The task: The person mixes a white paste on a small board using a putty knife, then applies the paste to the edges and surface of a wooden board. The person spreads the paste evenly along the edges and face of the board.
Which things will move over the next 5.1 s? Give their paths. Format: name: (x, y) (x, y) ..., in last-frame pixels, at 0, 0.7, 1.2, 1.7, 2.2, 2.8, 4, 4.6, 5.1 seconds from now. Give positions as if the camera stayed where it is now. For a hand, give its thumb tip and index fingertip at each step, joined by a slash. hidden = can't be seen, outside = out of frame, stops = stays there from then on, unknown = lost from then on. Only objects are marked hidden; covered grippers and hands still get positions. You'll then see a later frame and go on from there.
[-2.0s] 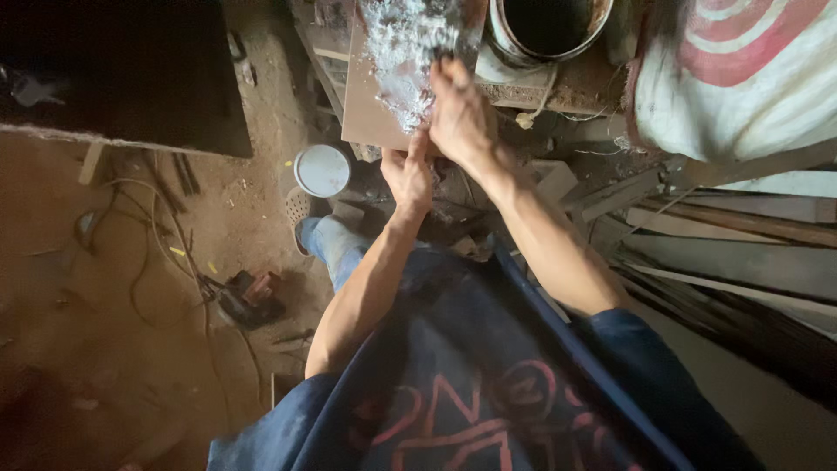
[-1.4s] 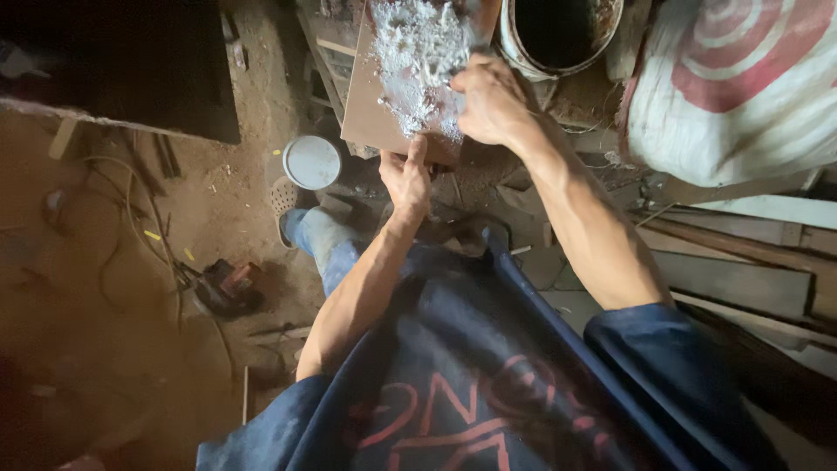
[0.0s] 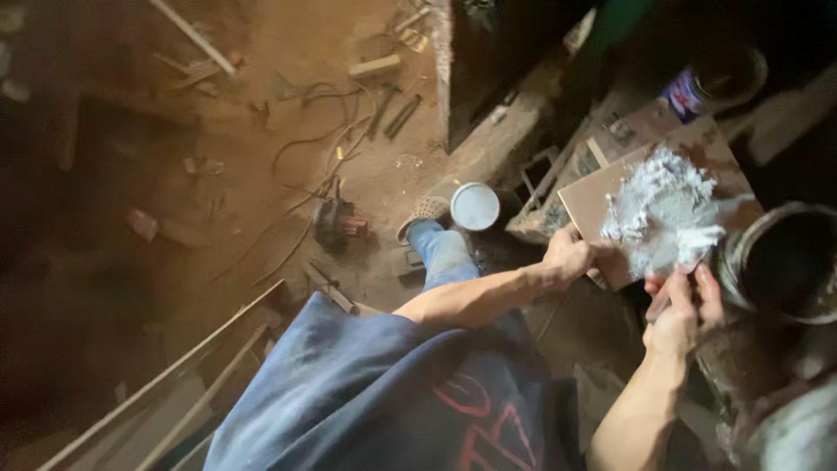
small brown mixing board: (660, 203) (649, 158) (695, 157) (695, 137) (726, 158) (593, 104) outside outside outside
putty knife with dark handle: (684, 270) (743, 227) (823, 236) outside outside outside outside outside outside
stained white bucket: (787, 267) (787, 267) (787, 267) outside outside (836, 268) outside outside outside
left hand: (611, 245)/(608, 232) (607, 208)/(603, 208) (647, 210)/(643, 198) (647, 194)/(644, 182) (660, 216)/(660, 204) (564, 172)/(556, 162) outside outside outside
right hand: (679, 270)/(690, 259) (725, 222)/(720, 222) (813, 204)/(813, 230) (800, 211)/(807, 233) outside (825, 327)/(835, 320) outside outside outside

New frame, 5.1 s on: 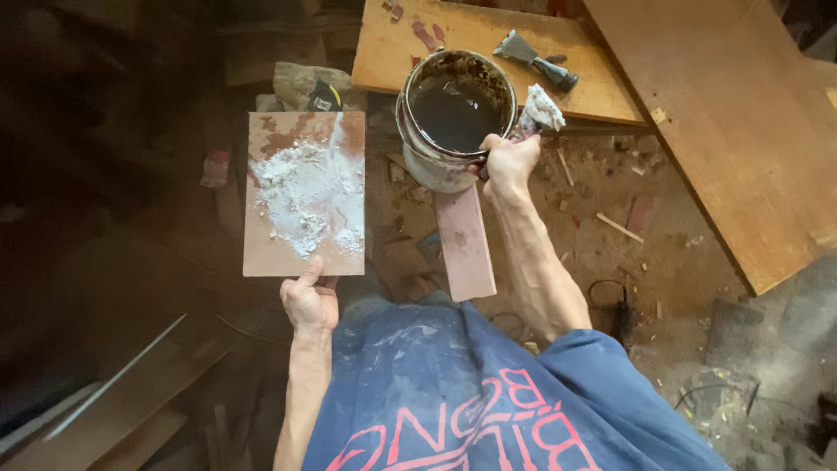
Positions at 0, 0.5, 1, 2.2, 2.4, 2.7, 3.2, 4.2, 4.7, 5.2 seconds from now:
small brown mixing board: (305, 194) (293, 128) (298, 97) (415, 177) (438, 177) (444, 180) stops
putty knife with dark handle: (530, 126) (530, 43) (499, 21) (477, 81) (474, 184) (456, 188) (463, 185) (458, 187) (460, 183) (462, 166)
stained white bucket: (455, 115) (452, 39) (440, 9) (411, 74) stops
left hand: (314, 258)/(311, 246) (285, 192)/(281, 177) (282, 157)/(281, 146) (383, 223)/(383, 218) (413, 220)/(414, 216) (419, 216)/(421, 215) (421, 216)/(415, 227) (419, 214)/(415, 228) (418, 214)/(417, 222) (409, 204)/(391, 204)
right hand: (486, 140)/(512, 132) (483, 59)/(505, 57) (456, 27)/(481, 27) (489, 96)/(490, 92) (471, 187)/(470, 172) (456, 219)/(449, 191) (473, 206)/(459, 196) (471, 201)/(459, 189) (465, 201)/(454, 182) (466, 192)/(451, 171)

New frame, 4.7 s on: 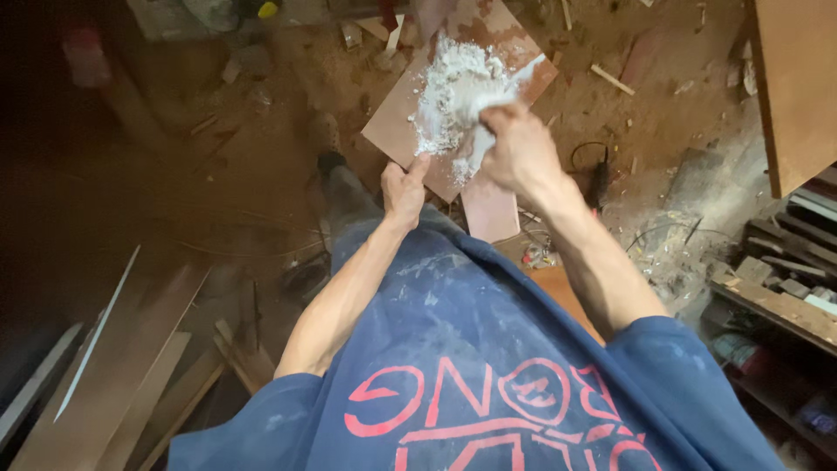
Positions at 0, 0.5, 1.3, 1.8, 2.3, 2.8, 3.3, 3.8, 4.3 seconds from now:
putty knife with dark handle: (489, 118) (490, 88) (475, 148) (510, 105) (465, 97) (474, 67) (480, 112) (470, 86) (468, 113)
left hand: (427, 156)/(421, 158) (414, 144)/(383, 136) (400, 123)/(374, 111) (404, 125)/(376, 118) (403, 123)/(374, 120) (399, 128)/(370, 125) (401, 125)/(375, 119) stops
right hand: (497, 146)/(480, 114) (497, 129)/(474, 94) (476, 164)/(476, 140) (502, 127)/(501, 109) (452, 103)/(467, 114) (460, 82)/(477, 93) (448, 152)/(469, 117) (466, 99)/(471, 103) (450, 149)/(454, 123)

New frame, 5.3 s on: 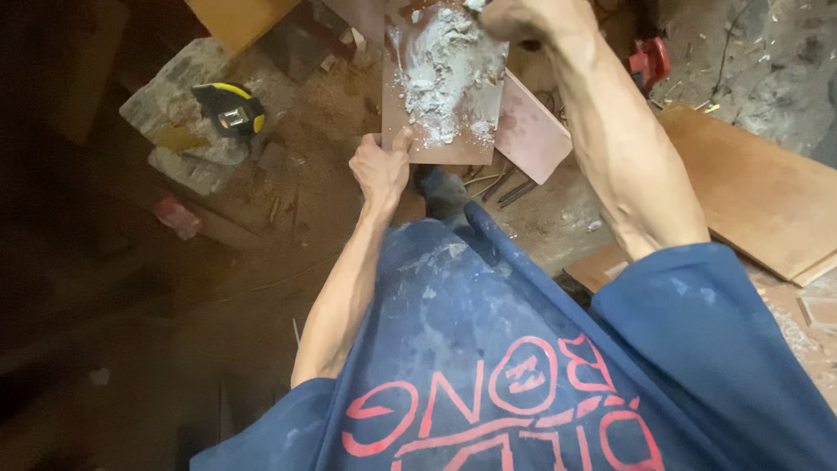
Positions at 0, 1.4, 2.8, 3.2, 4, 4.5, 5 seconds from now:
putty knife with dark handle: (484, 10) (467, 83) (473, 111) (440, 61) (474, 164) (466, 59) (472, 70)
left hand: (405, 130)/(385, 138) (407, 128)/(384, 136) (407, 130)/(385, 139) (406, 128)/(386, 137) (408, 125)/(383, 133) (411, 128)/(377, 105) (412, 127)/(380, 104)
right hand: (499, 35)/(498, 35) (479, 96)/(450, 80) (480, 144)/(468, 115) (441, 83)/(455, 84) (474, 161)/(465, 154) (458, 77)/(461, 53) (453, 100)/(458, 78)

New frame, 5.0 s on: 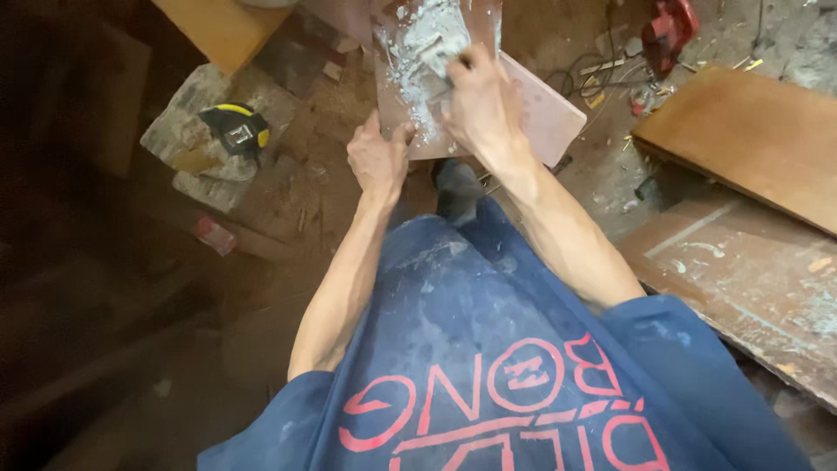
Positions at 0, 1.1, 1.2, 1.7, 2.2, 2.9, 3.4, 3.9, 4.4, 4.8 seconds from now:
putty knife with dark handle: (460, 63) (434, 48) (441, 62) (480, 100) (444, 72) (449, 72) (458, 82) (438, 54) (417, 25) (458, 3)
right hand: (444, 96)/(447, 73) (445, 64)/(453, 58) (454, 76)/(460, 71) (507, 96)/(506, 102) (441, 117)/(432, 86) (461, 87)/(448, 80) (462, 90)/(447, 62) (448, 88)/(423, 46) (420, 46)/(430, 40) (449, 45)/(460, 29)

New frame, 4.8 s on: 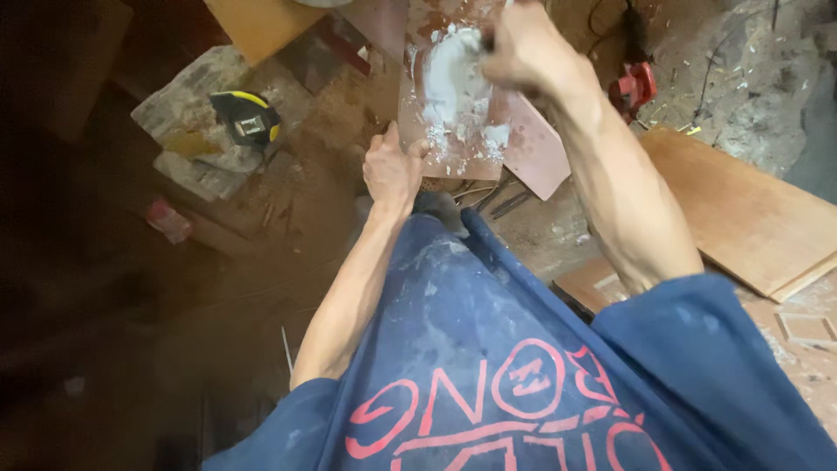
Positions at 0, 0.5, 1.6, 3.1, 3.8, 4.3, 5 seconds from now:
putty knife with dark handle: (489, 44) (476, 52) (506, 120) (467, 138) (465, 155) (455, 114) (481, 117)
right hand: (475, 80)/(486, 67) (465, 77)/(472, 58) (515, 130)/(511, 129) (459, 146)/(468, 139) (485, 177)/(458, 160) (459, 140)/(444, 105) (462, 136)/(479, 116)

